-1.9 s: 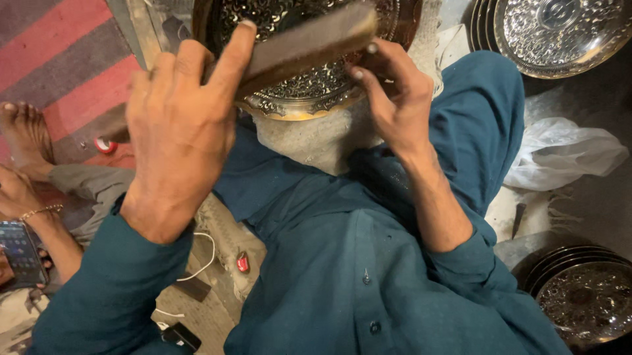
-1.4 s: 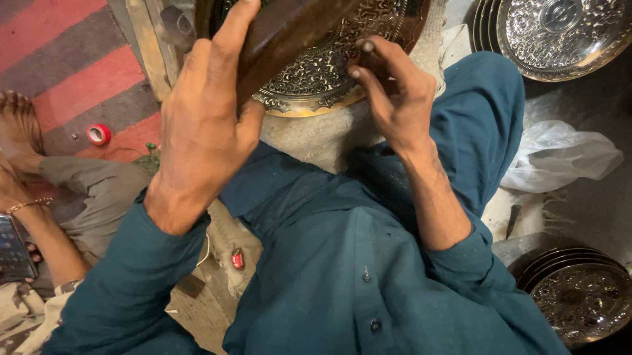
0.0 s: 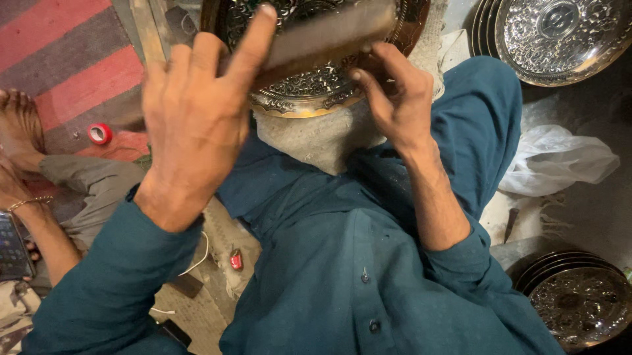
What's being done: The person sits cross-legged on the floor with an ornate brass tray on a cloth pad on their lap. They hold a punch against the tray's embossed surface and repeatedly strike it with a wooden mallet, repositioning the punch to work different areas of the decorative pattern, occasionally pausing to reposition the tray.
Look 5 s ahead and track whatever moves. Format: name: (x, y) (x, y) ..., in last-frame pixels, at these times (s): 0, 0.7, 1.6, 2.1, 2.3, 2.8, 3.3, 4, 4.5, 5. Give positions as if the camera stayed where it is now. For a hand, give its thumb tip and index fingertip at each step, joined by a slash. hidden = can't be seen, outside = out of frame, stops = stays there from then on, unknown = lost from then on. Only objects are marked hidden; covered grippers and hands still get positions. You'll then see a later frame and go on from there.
wooden mallet stick: (262, 61) (264, 65) (269, 69) (267, 71) (270, 71) (272, 67) (271, 76) (283, 195) stops
metal punch: (362, 59) (363, 63) (372, 50) (372, 55) (370, 56) (366, 53) (368, 58) (499, 35) (456, 12) (459, 36)
left hand: (224, 81)/(264, 24) (230, 80)/(263, 20) (242, 104)/(257, 34) (233, 87)/(268, 35) (238, 90)/(265, 32) (232, 92)/(259, 27) (229, 91)/(263, 32) (283, 210)/(301, 169) (237, 100)/(216, 69) (215, 52)/(205, 7)
right hand: (357, 71)/(365, 49) (358, 70)/(360, 55) (365, 60)/(375, 37) (363, 60)/(371, 45) (363, 62)/(370, 43) (362, 64)/(368, 36) (360, 61)/(366, 52) (502, 28)/(518, 15) (450, 17)/outside (443, 47)/(456, 26)

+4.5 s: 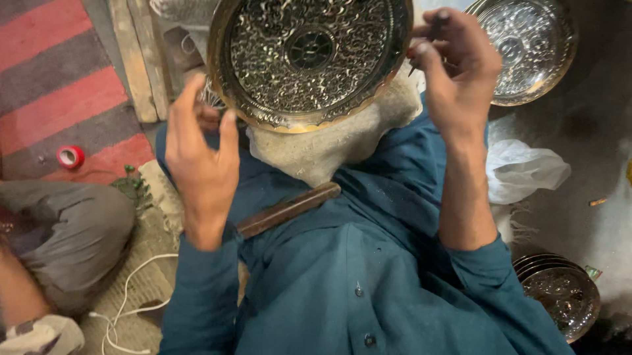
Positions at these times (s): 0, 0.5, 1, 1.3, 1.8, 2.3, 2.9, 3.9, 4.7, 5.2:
wooden mallet stick: (272, 217) (272, 217) (272, 217) (272, 217) (272, 217) (279, 212) (259, 205) (273, 76) (257, 78) (278, 74)
metal punch: (427, 41) (429, 62) (466, 77) (487, 85) (508, 139) (362, 85) (337, 94) (330, 88) (326, 94) (324, 87)
left hand: (226, 119)/(206, 88) (207, 72)/(201, 29) (184, 144)/(176, 126) (213, 133)/(214, 127) (231, 125)/(231, 118) (293, 220)/(289, 192) (269, 219)/(271, 195) (221, 106)/(259, 31) (209, 84)/(256, 35) (204, 87)/(250, 36)
right hand: (422, 45)/(432, 19) (416, 71)/(426, 54) unknown

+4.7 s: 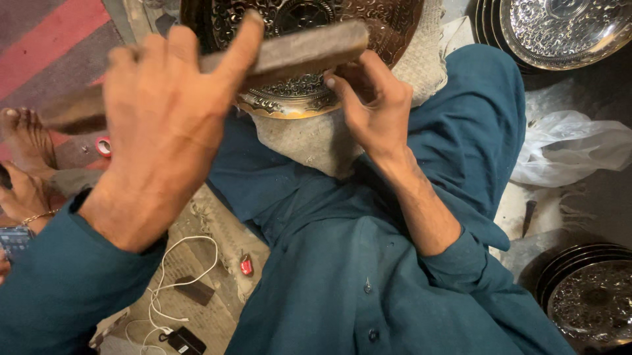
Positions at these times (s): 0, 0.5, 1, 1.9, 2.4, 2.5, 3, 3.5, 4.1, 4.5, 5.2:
wooden mallet stick: (217, 71) (243, 63) (226, 72) (243, 92) (237, 78) (236, 83) (219, 87) (240, 67) (238, 65) (236, 77) (235, 74)
metal punch: (340, 71) (338, 63) (342, 67) (342, 64) (344, 65) (345, 63) (344, 74) (342, 66) (345, 63) (345, 70) (352, 63)
left hand: (208, 72)/(249, 13) (205, 75)/(242, 15) (207, 87)/(245, 13) (235, 132)/(241, 46) (217, 117)/(233, 38) (211, 116)/(238, 35) (209, 107)/(240, 28) (188, 99)/(231, 41) (204, 108)/(225, 34) (202, 101)/(231, 23) (220, 120)/(225, 43)
right hand: (333, 76)/(345, 57) (335, 78)/(339, 54) (332, 69)/(338, 37) (338, 74)/(339, 46) (339, 80)/(344, 53) (339, 80)/(345, 51) (338, 79)/(345, 52) (339, 81)/(343, 59) (341, 79)/(348, 49) (342, 78)/(347, 52) (346, 75)/(352, 48)

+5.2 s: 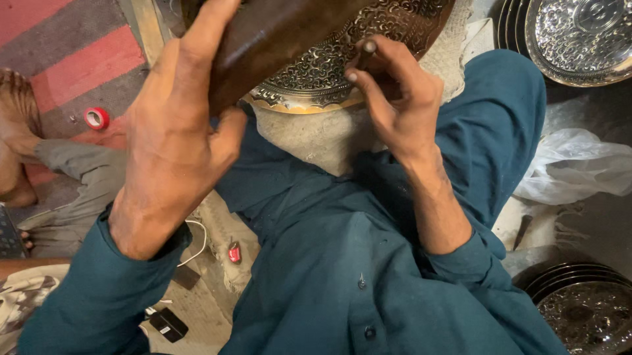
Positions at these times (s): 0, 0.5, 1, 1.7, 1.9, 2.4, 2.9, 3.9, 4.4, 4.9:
wooden mallet stick: (237, 64) (230, 72) (246, 56) (246, 49) (243, 54) (258, 81) (239, 75) (255, 61) (238, 57) (229, 58)
left hand: (218, 105)/(230, 24) (214, 89)/(246, 8) (207, 84)/(244, 5) (218, 90)/outside (206, 81)/(242, 7) (237, 114)/(253, 30) (229, 100)/(250, 18) (216, 87)/(243, 15) (201, 83)/(237, 9) (194, 77)/(241, 8)

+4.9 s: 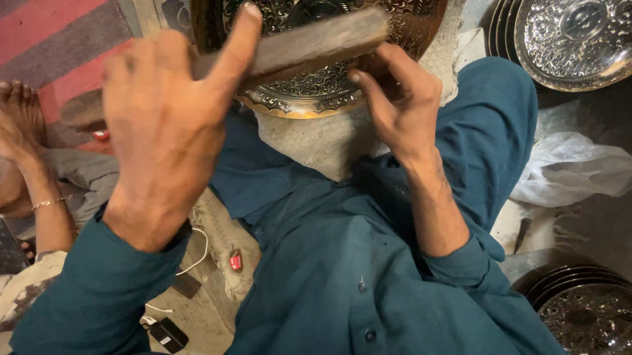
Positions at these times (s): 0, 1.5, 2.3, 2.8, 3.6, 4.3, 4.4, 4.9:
wooden mallet stick: (232, 67) (255, 62) (255, 57) (248, 50) (266, 81) (270, 65) (260, 75) (272, 66)
metal punch: (363, 65) (372, 56) (368, 57) (370, 55) (380, 54) (379, 52) (379, 59) (375, 53)
left hand: (198, 86)/(244, 20) (219, 85)/(255, 14) (200, 82)/(244, 24) (212, 87)/(240, 10) (241, 118)/(255, 43) (234, 92)/(268, 25) (230, 88)/(266, 28) (228, 93)/(261, 28)
right hand: (358, 74)/(365, 47) (364, 70)/(376, 40) (363, 71)/(372, 43) (364, 65)/(373, 39) (375, 66)/(386, 41) (370, 66)/(383, 48) (371, 66)/(381, 48) (370, 67)/(379, 40)

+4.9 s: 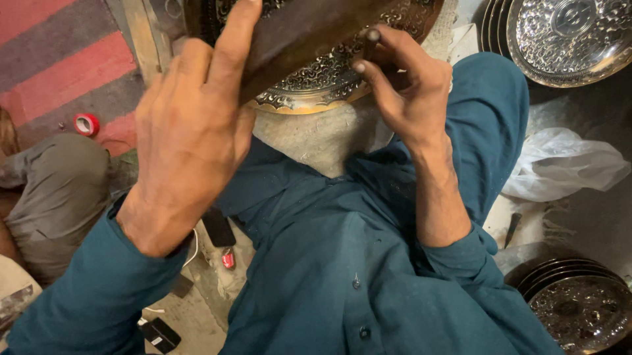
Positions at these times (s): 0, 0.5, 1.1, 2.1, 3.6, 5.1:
wooden mallet stick: (265, 59) (242, 72) (254, 48) (271, 208) (287, 210) (264, 200)
metal punch: (369, 47) (370, 55) (369, 46) (491, 61) (519, 70) (366, 54)
left hand: (219, 87)/(253, 19) (211, 85)/(247, 22) (216, 86)/(242, 4) (268, 208)/(278, 176) (233, 100)/(237, 105) (265, 217)/(270, 174)
right hand: (363, 62)/(373, 35) (362, 62)/(369, 32) (362, 58)/(371, 32) (484, 56)/(498, 44) (509, 37)/(525, 62) (356, 71)/(366, 44)

